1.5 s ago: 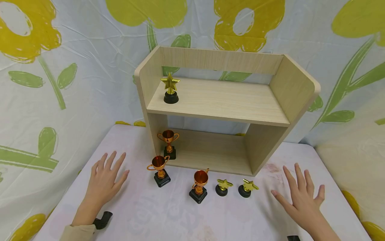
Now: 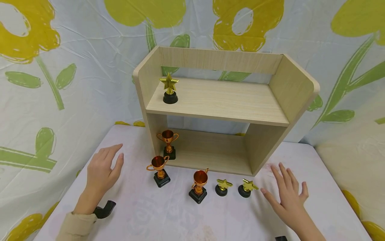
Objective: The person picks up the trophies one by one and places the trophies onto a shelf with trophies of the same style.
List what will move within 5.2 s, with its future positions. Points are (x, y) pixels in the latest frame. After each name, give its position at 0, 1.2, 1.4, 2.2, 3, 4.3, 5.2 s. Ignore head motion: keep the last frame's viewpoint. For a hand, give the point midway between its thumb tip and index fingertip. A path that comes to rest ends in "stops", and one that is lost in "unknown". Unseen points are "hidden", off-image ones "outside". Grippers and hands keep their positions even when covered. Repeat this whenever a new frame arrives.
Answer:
left hand: (128, 151) (137, 133) (139, 129) (144, 119) (148, 108) (148, 69) (163, 57)
right hand: (272, 177) (262, 181) (259, 182) (251, 184) (248, 183) (251, 182) (255, 181)

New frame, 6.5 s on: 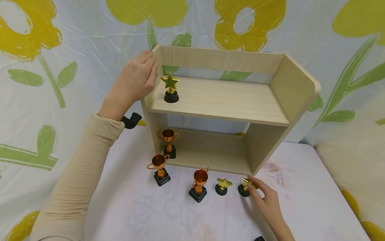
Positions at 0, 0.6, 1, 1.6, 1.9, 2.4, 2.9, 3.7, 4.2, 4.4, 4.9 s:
right hand: (255, 182) (255, 182) (254, 181) (255, 180) (255, 180) (256, 179) (258, 179) (258, 176) stops

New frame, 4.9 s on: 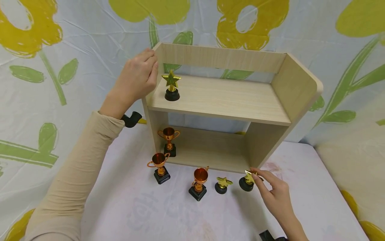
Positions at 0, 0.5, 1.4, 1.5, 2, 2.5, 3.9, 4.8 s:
gold star trophy with black round base: (248, 180) (248, 177) (248, 176) (248, 176) (248, 175) (249, 174) (249, 169) (249, 166)
right hand: (259, 173) (258, 170) (259, 169) (259, 169) (259, 168) (260, 166) (261, 160) (260, 156)

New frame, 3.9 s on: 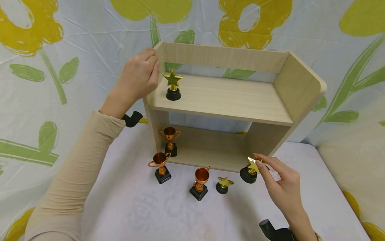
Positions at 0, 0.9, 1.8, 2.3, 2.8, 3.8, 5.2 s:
gold star trophy with black round base: (251, 169) (251, 166) (248, 163) (247, 160) (246, 158) (242, 153) (239, 143)
right hand: (263, 160) (262, 156) (259, 152) (258, 149) (256, 147) (251, 141) (248, 131)

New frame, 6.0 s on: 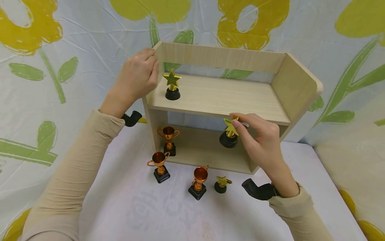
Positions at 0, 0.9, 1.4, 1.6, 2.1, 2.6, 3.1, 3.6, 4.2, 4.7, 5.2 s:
gold star trophy with black round base: (230, 133) (230, 122) (229, 117) (229, 115) (226, 108) (224, 102) (221, 100) (219, 100) (218, 98) (218, 95) (219, 94)
right hand: (239, 120) (238, 108) (237, 102) (237, 99) (234, 91) (233, 85) (229, 83) (226, 84) (226, 86) (225, 83) (225, 81)

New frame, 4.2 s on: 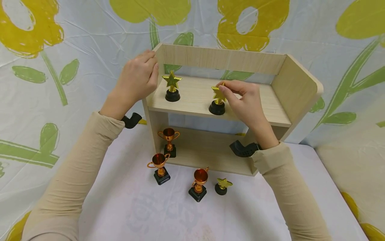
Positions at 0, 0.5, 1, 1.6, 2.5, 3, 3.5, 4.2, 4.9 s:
right hand: (225, 87) (225, 85) (225, 83) (227, 82) (240, 87) (244, 94) (245, 104) (252, 117) (252, 131)

